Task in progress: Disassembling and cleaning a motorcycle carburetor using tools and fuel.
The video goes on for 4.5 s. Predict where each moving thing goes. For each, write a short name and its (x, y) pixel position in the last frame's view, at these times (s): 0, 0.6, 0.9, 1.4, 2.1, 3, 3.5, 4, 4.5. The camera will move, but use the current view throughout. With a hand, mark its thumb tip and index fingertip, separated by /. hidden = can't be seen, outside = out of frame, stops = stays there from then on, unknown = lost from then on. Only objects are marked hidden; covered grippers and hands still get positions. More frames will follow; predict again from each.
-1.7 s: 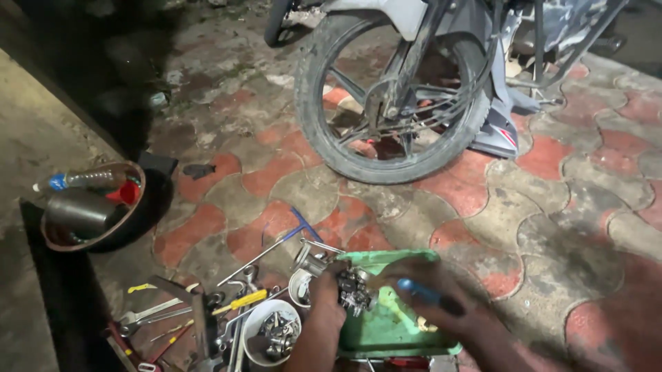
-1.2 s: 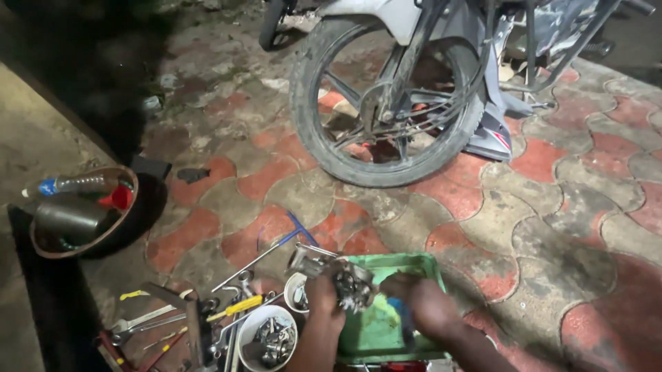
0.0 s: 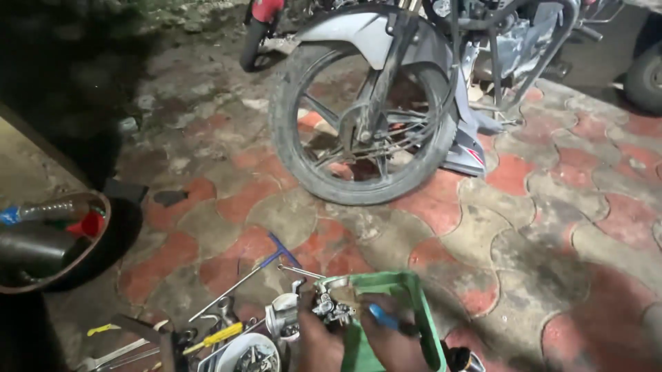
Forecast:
metal carburetor: (321, 309) (319, 296) (321, 298) (322, 293) (319, 299) (320, 294) (319, 288) (321, 292) (324, 291)
blue-handled paintbrush: (375, 311) (378, 291) (375, 299) (385, 285) (380, 294) (375, 308) (384, 292) (399, 279) (374, 310)
right hand: (364, 309)/(364, 301) (369, 291)/(366, 283) (365, 301)/(363, 286) (375, 286)/(370, 277) (370, 296)/(365, 280) (365, 300)/(363, 280) (372, 294)/(369, 274) (385, 287)/(388, 271) (369, 304)/(358, 289)

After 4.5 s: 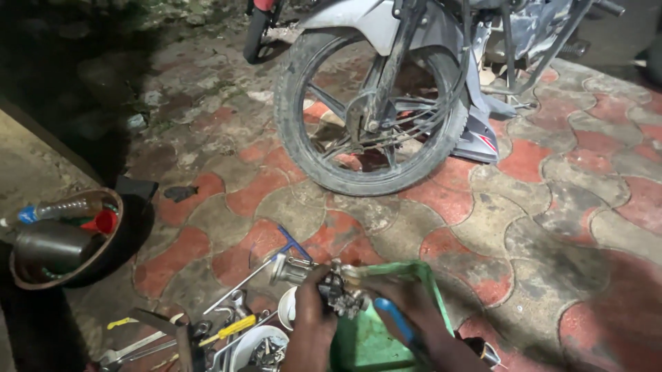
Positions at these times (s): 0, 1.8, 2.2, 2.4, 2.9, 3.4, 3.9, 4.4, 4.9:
metal carburetor: (331, 286) (326, 299) (331, 299) (336, 295) (327, 289) (331, 283) (327, 289) (339, 293) (342, 303)
blue-handled paintbrush: (382, 306) (447, 275) (391, 294) (377, 311) (395, 295) (383, 300) (407, 292) (381, 322) (379, 325)
left hand: (325, 266)/(332, 263) (315, 274)/(325, 276) (329, 279)/(331, 278) (338, 283)/(333, 278) (342, 281)/(320, 269) (344, 280)/(323, 264) (324, 277)/(319, 269) (331, 276)/(332, 272) (338, 282)/(347, 288)
right hand: (376, 299)/(365, 285) (427, 273)/(423, 266) (376, 300)/(373, 290) (378, 316)/(371, 298) (379, 305)/(381, 293) (371, 303)/(375, 288) (383, 296)/(378, 279) (381, 319)/(369, 293) (376, 335)/(364, 314)

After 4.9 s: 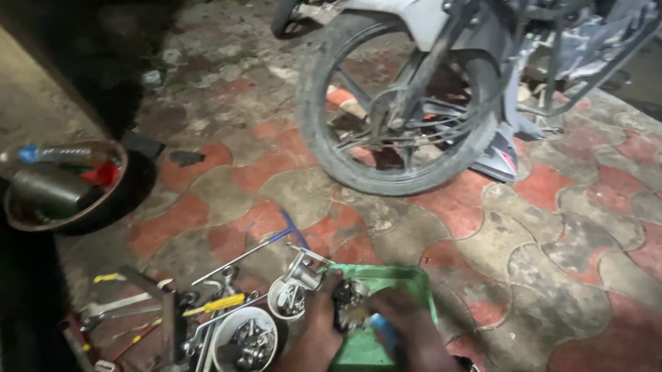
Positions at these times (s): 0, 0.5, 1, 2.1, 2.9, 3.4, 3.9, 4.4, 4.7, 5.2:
metal carburetor: (339, 295) (327, 291) (338, 300) (340, 300) (331, 282) (325, 278) (340, 293) (341, 284) (340, 288) (343, 291)
blue-handled paintbrush: (378, 323) (347, 344) (366, 339) (372, 333) (347, 362) (356, 343) (373, 336) (388, 329) (386, 324) (396, 322)
left hand: (339, 273)/(346, 280) (348, 278)/(329, 281) (352, 279)/(336, 280) (347, 273)/(342, 278) (354, 274)/(331, 266) (353, 267)/(326, 264) (349, 271)/(348, 275) (336, 265)/(347, 268) (341, 269)/(346, 268) (347, 275)/(349, 276)
right hand: (373, 333)/(364, 310) (375, 331)/(359, 310) (382, 341)/(359, 329) (381, 336)/(367, 311) (375, 337)/(358, 322) (393, 340)/(363, 309) (388, 320)/(371, 304) (387, 308)/(379, 294) (376, 326)/(362, 306) (384, 333)/(371, 305)

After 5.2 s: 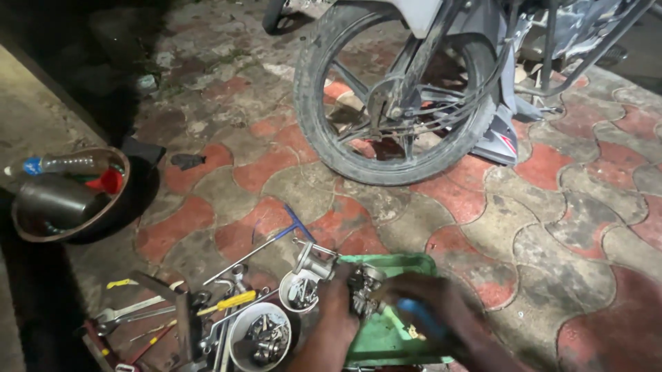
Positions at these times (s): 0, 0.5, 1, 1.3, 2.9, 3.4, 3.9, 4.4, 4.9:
metal carburetor: (351, 282) (351, 282) (347, 282) (349, 276) (312, 247) (292, 230) (300, 228) (300, 233) (309, 235)
blue-handled paintbrush: (410, 308) (395, 325) (419, 315) (461, 278) (404, 314) (379, 328) stops
red-handled screwdriver: hidden hidden hidden hidden hidden hidden (458, 349) (399, 309) (400, 307)
left hand: (354, 266)/(356, 267) (358, 265)/(351, 262) (348, 263)/(354, 264) (343, 259)/(350, 252) (301, 223)/(323, 224) (282, 208)/(294, 211) (289, 212)/(301, 209) (289, 221)/(305, 215) (299, 221)/(309, 210)
right hand: (394, 321)/(380, 294) (392, 317)/(376, 301) (393, 305)/(381, 290) (415, 282)/(406, 271) (424, 302)/(420, 306) unknown

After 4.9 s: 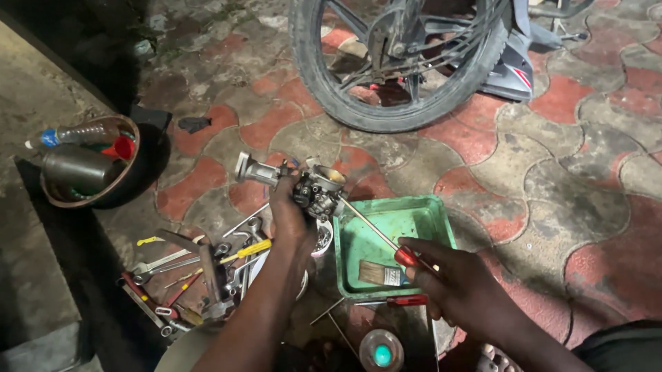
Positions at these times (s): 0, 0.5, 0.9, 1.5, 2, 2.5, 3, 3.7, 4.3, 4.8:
metal carburetor: (305, 187) (305, 185) (309, 186) (314, 191) (314, 190) (311, 190) (303, 188) (298, 190) (311, 203) (310, 204)
red-handled screwdriver: (395, 248) (393, 249) (399, 250) (408, 256) (406, 261) (402, 264) (389, 271) (393, 270) (386, 261) (387, 260)
left hand: (294, 174)/(304, 163) (295, 172)/(297, 162) (297, 173)/(300, 163) (303, 177)/(311, 169) (300, 174)/(320, 169) (300, 176)/(319, 167) (283, 179)/(301, 164) (279, 181)/(294, 166) (304, 184)/(317, 177) (305, 185)/(321, 181)
right hand: (408, 273)/(402, 241) (407, 277)/(397, 245) (418, 276)/(404, 250) (419, 282)/(412, 251) (420, 281)/(409, 256) (417, 285)/(411, 261) (406, 287)/(396, 275) (412, 299)/(397, 271) (416, 305)/(401, 261) (425, 306)/(404, 262)

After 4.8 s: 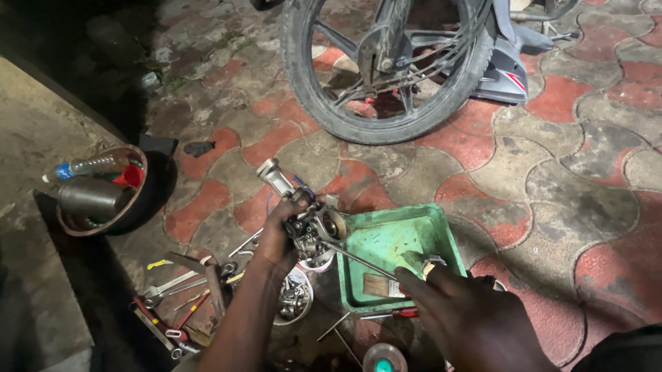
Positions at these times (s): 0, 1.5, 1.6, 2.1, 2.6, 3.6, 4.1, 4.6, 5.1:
metal carburetor: (308, 220) (322, 229) (319, 229) (347, 220) (521, 107) (469, 125) (418, 143) (433, 148) (425, 152)
red-handled screwdriver: (385, 273) (385, 283) (383, 286) (410, 262) (573, 226) (541, 227) (508, 236) (519, 253) (514, 241)
left hand: (302, 202)/(318, 197) (323, 211)/(332, 206) (319, 208)/(329, 201) (348, 200)/(361, 197) (534, 81)/(533, 75) (480, 102)/(472, 89) (408, 131)/(425, 116) (427, 132)/(438, 118) (429, 135)/(433, 124)
right hand: (424, 317)/(401, 274) (420, 324)/(402, 281) (412, 322)/(399, 285) (442, 284)/(425, 267) (572, 260)/(590, 233) (561, 251)/(556, 230) (521, 263)/(521, 221) (523, 274)/(516, 235) (534, 276)/(523, 233)

